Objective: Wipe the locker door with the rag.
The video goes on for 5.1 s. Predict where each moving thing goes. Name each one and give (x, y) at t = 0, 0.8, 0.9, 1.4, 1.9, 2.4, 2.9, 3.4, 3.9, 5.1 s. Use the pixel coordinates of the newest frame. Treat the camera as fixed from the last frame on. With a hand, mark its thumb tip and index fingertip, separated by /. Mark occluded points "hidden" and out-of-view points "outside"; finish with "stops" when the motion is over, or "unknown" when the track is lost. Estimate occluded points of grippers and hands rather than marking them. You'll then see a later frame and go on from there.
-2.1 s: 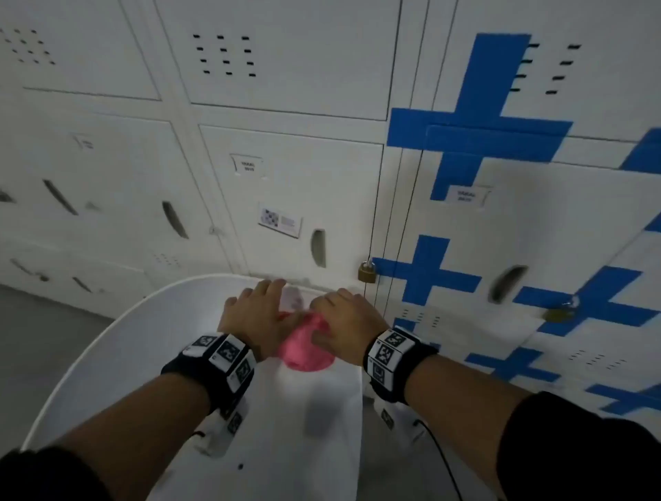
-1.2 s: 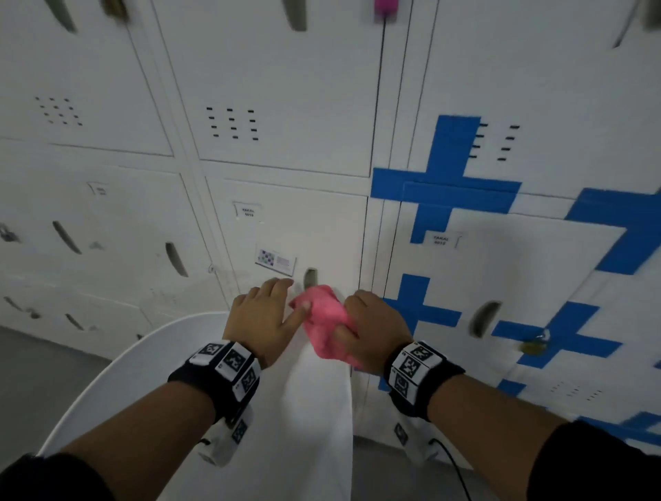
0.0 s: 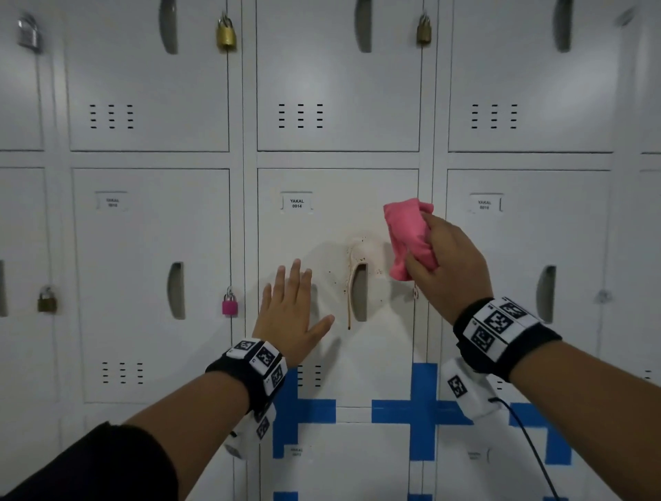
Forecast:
pink rag: (407, 236) (396, 250) (395, 250) (395, 268) (391, 300) (387, 224) (388, 251) (387, 294) (375, 281) (351, 288)
left hand: (331, 313)/(305, 267) (333, 350)/(294, 274) stops
right hand: (411, 254)/(420, 217) (379, 275)/(392, 259) (379, 273)/(392, 257) (384, 293)/(384, 270) (380, 319)/(375, 307) (378, 238)/(379, 212) (376, 272)/(373, 249) (379, 328)/(372, 300) (384, 289)/(385, 260) (352, 318)/(342, 319)

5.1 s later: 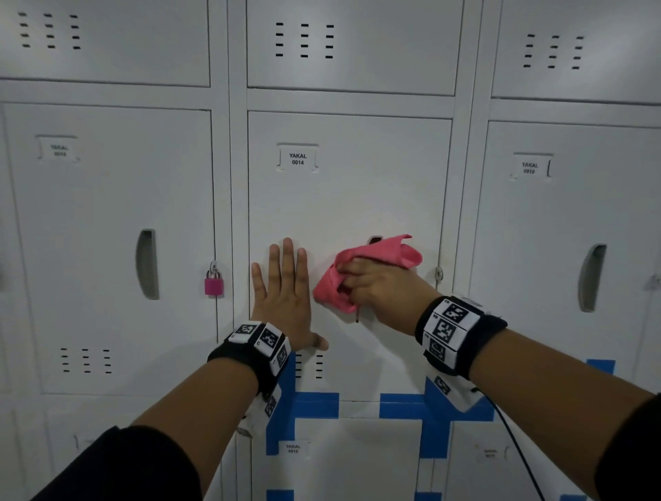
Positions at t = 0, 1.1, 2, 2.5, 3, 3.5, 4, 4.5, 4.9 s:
pink rag: (364, 267) (365, 292) (399, 219) (395, 318) (410, 216) (399, 313) (395, 227) (384, 256) (381, 257)
right hand: (362, 302)/(350, 303) (376, 325)/(348, 324) (388, 248)/(368, 233) (405, 361)/(383, 357) (393, 249)/(389, 214) (386, 338)/(371, 311) (376, 253)/(374, 225) (357, 291)/(373, 261) (356, 296)/(371, 260)

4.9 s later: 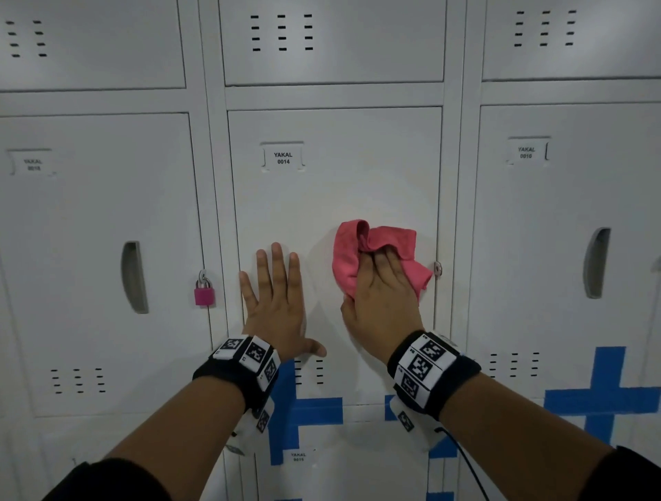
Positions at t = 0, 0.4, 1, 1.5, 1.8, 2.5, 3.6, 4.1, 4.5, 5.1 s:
pink rag: (376, 254) (379, 277) (372, 239) (368, 246) (367, 280) (399, 228) (409, 294) (415, 298) (391, 331) (391, 297)
right hand: (352, 297)/(366, 258) (366, 321)/(372, 298) (372, 272)/(372, 250) (367, 291)/(373, 270) (357, 312)/(366, 300) (399, 247)/(400, 230) (402, 322)/(383, 319) (406, 332)/(383, 304) (384, 363)/(361, 348) (370, 329)/(364, 307)

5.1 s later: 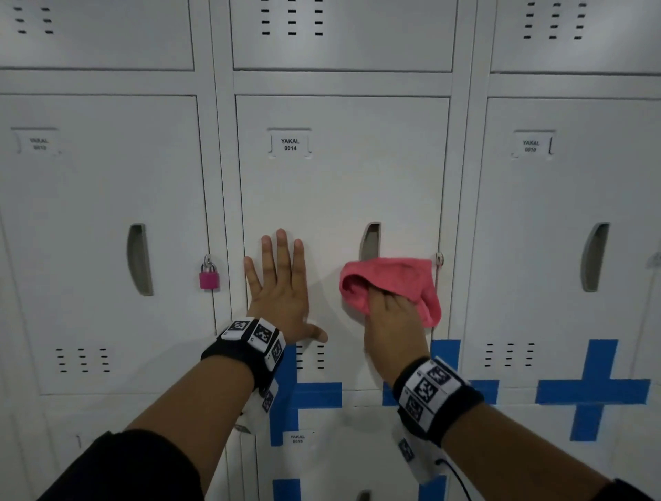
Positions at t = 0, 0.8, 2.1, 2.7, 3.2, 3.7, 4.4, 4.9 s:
pink rag: (393, 286) (376, 246) (373, 244) (357, 289) (369, 253) (377, 293) (369, 239) (391, 303)
right hand: (371, 316)/(365, 295) (375, 266)/(379, 247) (378, 279)/(382, 253) (372, 293)/(376, 294) (366, 284)/(370, 263) (375, 320)/(368, 306) (362, 266)/(350, 246) (401, 329)/(384, 317)

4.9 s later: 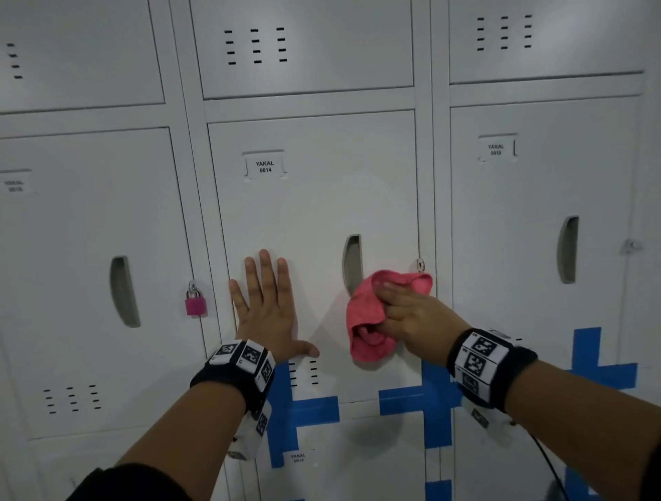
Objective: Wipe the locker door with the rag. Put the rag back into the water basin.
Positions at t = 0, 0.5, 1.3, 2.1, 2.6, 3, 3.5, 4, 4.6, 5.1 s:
pink rag: (378, 312) (384, 241) (382, 215) (378, 283) (388, 249) (381, 331) (373, 290) (316, 355) outside outside
left hand: (327, 359)/(276, 262) (328, 354)/(278, 260) (329, 351)/(274, 258) (325, 362)/(275, 262) (323, 365)/(277, 263) (322, 369)/(277, 264) (311, 366)/(277, 269) (247, 401)/(241, 386) outside outside
right hand: (390, 337)/(372, 327) (378, 269)/(364, 254) (369, 246)/(359, 230) (383, 303)/(370, 299) (381, 285)/(367, 271) (378, 376)/(358, 352) (381, 295)/(358, 295) (330, 350)/(322, 360) outside outside

